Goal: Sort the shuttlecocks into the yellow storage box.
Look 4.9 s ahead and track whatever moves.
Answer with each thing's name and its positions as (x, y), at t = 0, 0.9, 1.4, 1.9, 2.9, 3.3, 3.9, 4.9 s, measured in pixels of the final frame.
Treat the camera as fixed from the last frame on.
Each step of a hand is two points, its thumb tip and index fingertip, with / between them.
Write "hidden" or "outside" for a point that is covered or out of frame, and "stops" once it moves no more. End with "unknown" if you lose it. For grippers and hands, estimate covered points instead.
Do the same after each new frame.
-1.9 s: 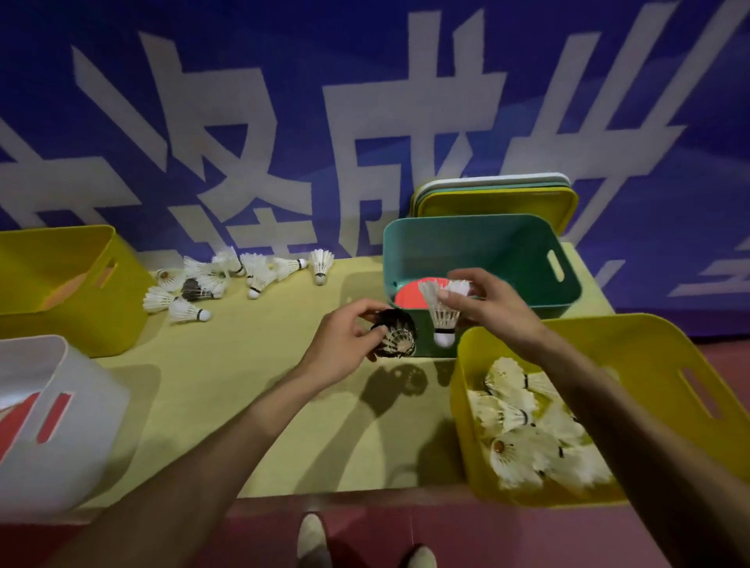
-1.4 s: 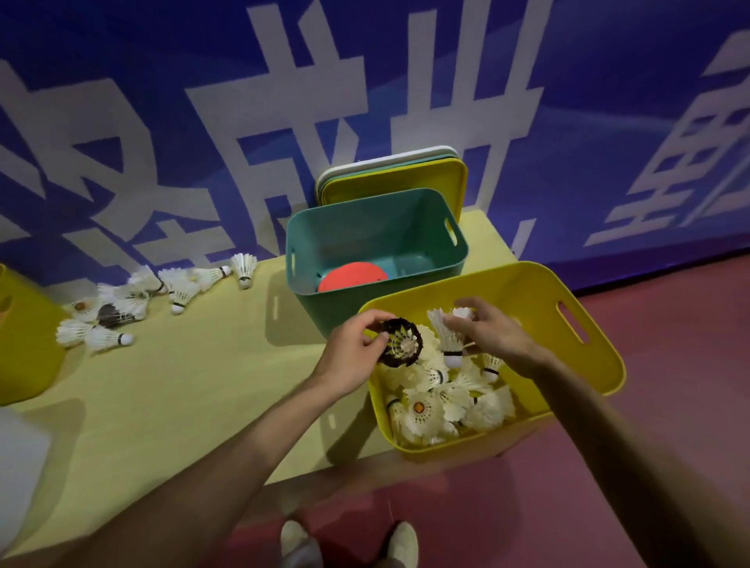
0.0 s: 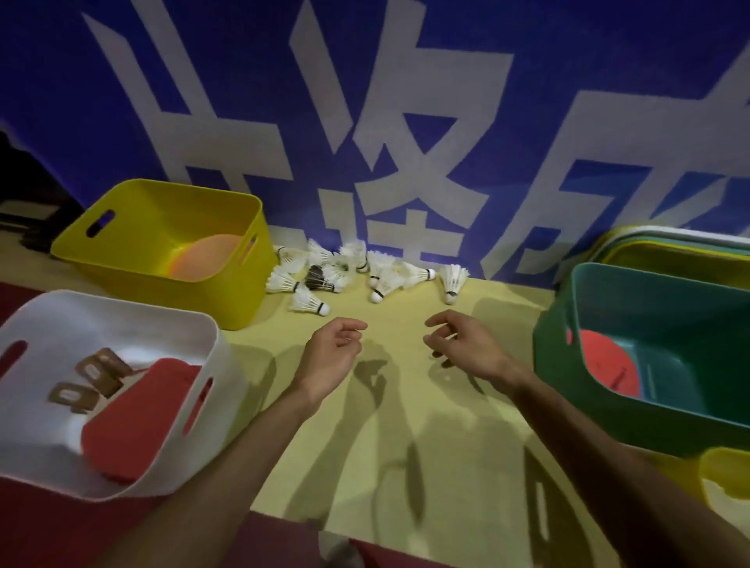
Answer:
white shuttlecock: (308, 302) (317, 303) (319, 328) (351, 348) outside hidden hidden hidden
white shuttlecock: (388, 283) (382, 282) (374, 306) (410, 357) outside hidden hidden hidden
left hand: (355, 342)/(370, 327) (306, 305)/(316, 289) (313, 324)/(315, 310) (356, 336)/(354, 336) outside outside (562, 347)/(577, 332) (309, 273)/(306, 270)
right hand: (424, 335)/(424, 324) (370, 290)/(396, 265) (380, 305)/(382, 315) (415, 342)/(424, 352) outside outside (638, 372)/(626, 363) (352, 271)/(363, 269)

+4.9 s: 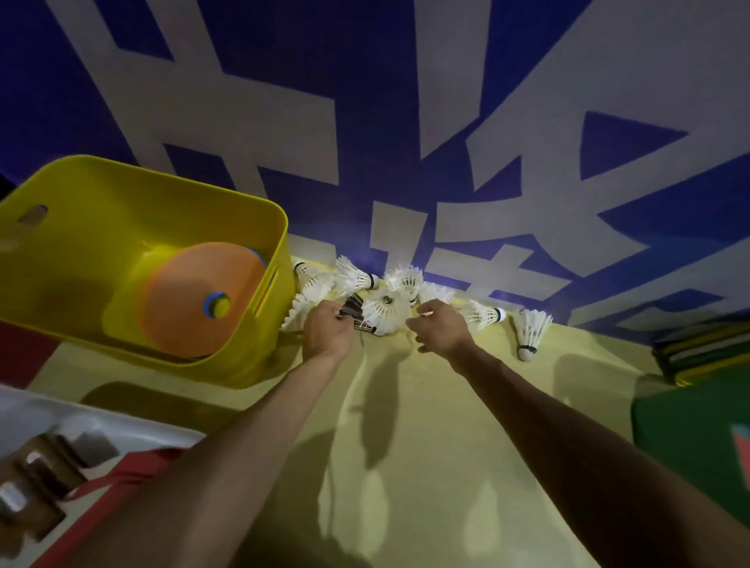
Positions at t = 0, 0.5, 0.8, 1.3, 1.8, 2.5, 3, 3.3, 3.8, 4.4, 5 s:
black shuttlecock: (355, 312) (356, 317) (384, 321) (630, 424) outside outside stops
white shuttlecock: (386, 309) (394, 320) (439, 351) outside outside hidden hidden hidden hidden hidden hidden
white shuttlecock: (298, 314) (298, 314) (298, 314) (298, 314) (298, 314) (298, 314) (298, 314) (298, 314) (298, 314) (329, 333) (397, 374)
white shuttlecock: (405, 282) (405, 282) (405, 282) (405, 282) (405, 282) (405, 282) (405, 282) (405, 282) (405, 282) (401, 327) (484, 377)
left hand: (346, 314)/(339, 306) (353, 320)/(349, 318) (381, 335)/(376, 333) (682, 490)/(678, 474) outside outside outside (485, 442)/(506, 428) (349, 326)/(348, 304) (318, 322)/(322, 317) (412, 376)/(398, 380)
right hand: (409, 319)/(419, 311) (417, 316)/(418, 324) (468, 338)/(466, 345) outside outside outside outside (575, 442)/(560, 411) (412, 340)/(415, 316) (389, 335)/(395, 334) (485, 404)/(501, 363)

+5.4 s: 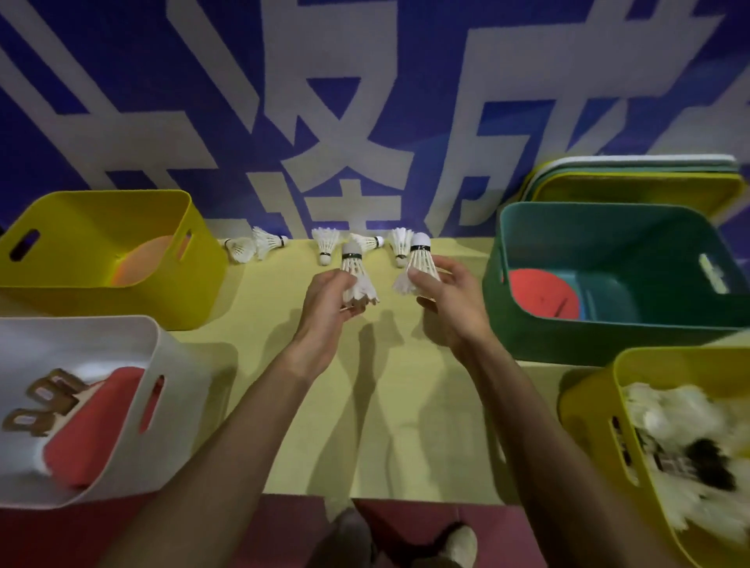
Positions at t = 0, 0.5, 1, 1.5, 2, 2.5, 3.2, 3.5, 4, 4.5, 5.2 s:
white shuttlecock: (356, 274) (637, 353) hidden hidden hidden hidden hidden hidden hidden hidden hidden
white shuttlecock: (418, 265) (736, 366) hidden hidden hidden hidden hidden hidden hidden hidden hidden
white shuttlecock: (268, 242) (268, 242) (268, 242) (268, 242) (268, 242) (270, 241) (292, 254) (302, 242) (443, 271) (659, 378) hidden
white shuttlecock: (326, 244) (326, 244) (326, 244) (326, 244) (326, 244) (327, 243) (330, 277) (348, 262) (486, 273) (691, 378) hidden
left hand: (351, 280)/(355, 276) (654, 347)/(641, 340) outside/(743, 365) (527, 285)/(540, 276) (294, 249)/(303, 239) (264, 242)/(263, 230) (271, 244)/(270, 246) (274, 233)/(274, 237) (426, 262)/(425, 265) (672, 375)/(680, 376) (678, 394)/(708, 395)
right hand: (409, 270)/(425, 257) (747, 368)/(746, 351) outside (615, 308)/(612, 298) (346, 243)/(354, 236) (311, 246)/(321, 216) (322, 252)/(329, 257) (335, 234)/(343, 240) (506, 253)/(511, 267) (748, 359)/outside outside

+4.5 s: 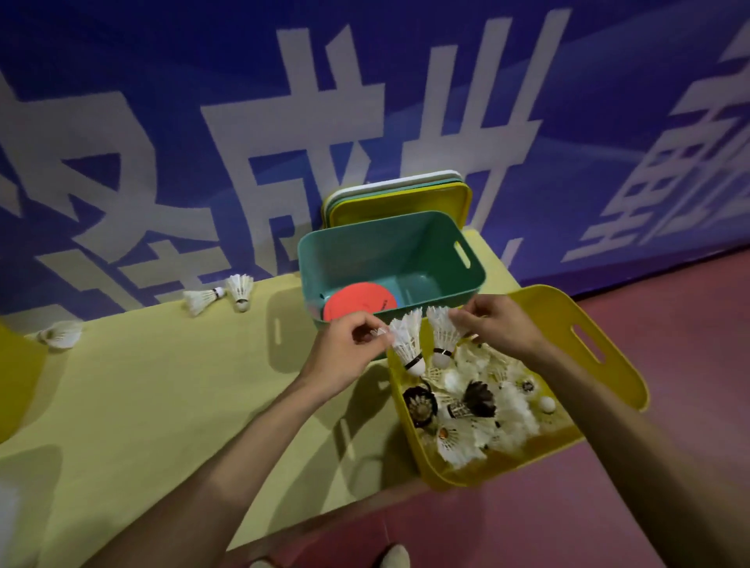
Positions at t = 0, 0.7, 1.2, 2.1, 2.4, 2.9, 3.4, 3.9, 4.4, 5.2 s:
white shuttlecock: (61, 335) (61, 335) (61, 335) (61, 335) (61, 335) (47, 335) (103, 346) (138, 330) (254, 310) (438, 385)
white shuttlecock: (203, 300) (203, 300) (203, 300) (203, 300) (199, 300) (194, 311) (183, 303) (202, 300) (320, 298) (490, 367)
left hand: (393, 336)/(391, 335) (406, 349)/(419, 343) (202, 334)/(210, 321) (55, 325)/(62, 312) (68, 336)/(62, 311) (59, 343)/(56, 328) (70, 324)/(84, 310) (104, 324)/(103, 311) (233, 318)/(225, 299) (449, 340)/(461, 332)
right hand: (447, 309)/(460, 325) (468, 318)/(470, 320) (252, 293)/(260, 281) (159, 303)/(173, 287) (181, 300)/(185, 280) (175, 300)/(177, 294) (158, 283)/(166, 291) (176, 278)/(180, 276) (318, 275)/(312, 275) (506, 320)/(499, 319)

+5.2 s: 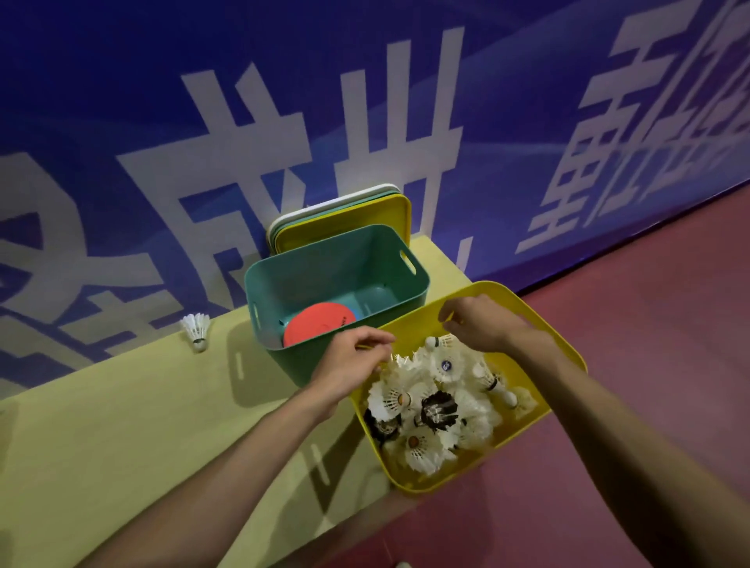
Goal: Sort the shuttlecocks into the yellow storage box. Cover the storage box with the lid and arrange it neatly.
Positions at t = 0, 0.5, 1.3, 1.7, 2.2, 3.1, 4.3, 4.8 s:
white shuttlecock: (197, 330) (197, 330) (197, 330) (197, 332) (177, 346) (303, 309) hidden hidden
left hand: (389, 348)/(399, 339) (253, 309)/(263, 301) (101, 334)/(114, 328) (97, 344)/(104, 337) (88, 358)/(98, 352) (214, 313)/(221, 304) (293, 308)/(304, 299) (258, 276)/(268, 267)
right hand: (444, 319)/(440, 319) (323, 297)/(318, 296) (172, 330)/(179, 310) (182, 337)/(190, 314) (160, 341)/(172, 337) (295, 300)/(293, 282) (385, 319)/(383, 314) (360, 268)/(356, 264)

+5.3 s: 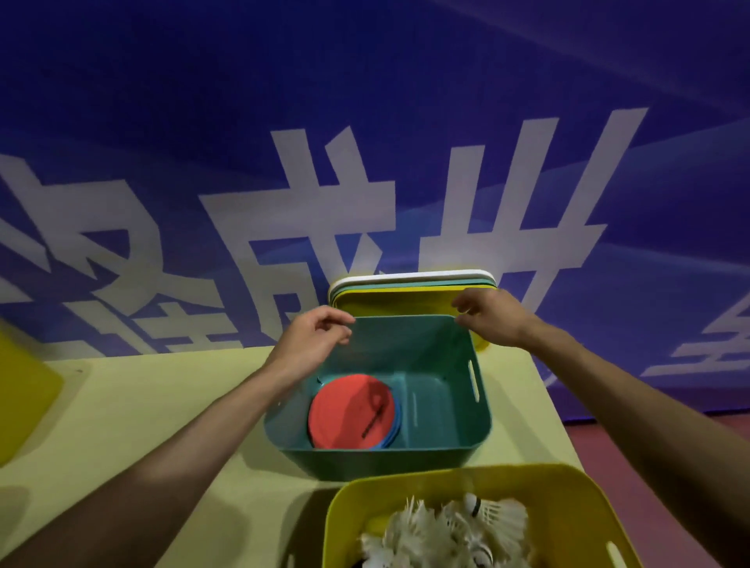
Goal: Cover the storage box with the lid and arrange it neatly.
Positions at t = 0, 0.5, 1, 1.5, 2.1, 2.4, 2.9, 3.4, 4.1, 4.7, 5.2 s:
yellow plastic lid: hidden hidden (392, 281) (390, 275) (379, 235) (299, 222) outside outside outside outside outside
left hand: (345, 327)/(356, 321) (353, 282)/(348, 275) (350, 270)/(337, 284) (347, 266)/(339, 277) (279, 200)/(272, 231) (190, 229)/(184, 234) outside outside outside outside outside
right hand: (457, 316)/(452, 301) (445, 264)/(447, 271) (442, 270)/(447, 283) (439, 266)/(444, 267) (416, 180)/(418, 179) (332, 182)/(339, 179) (74, 333)/(140, 284) outside/(7, 376) outside outside outside

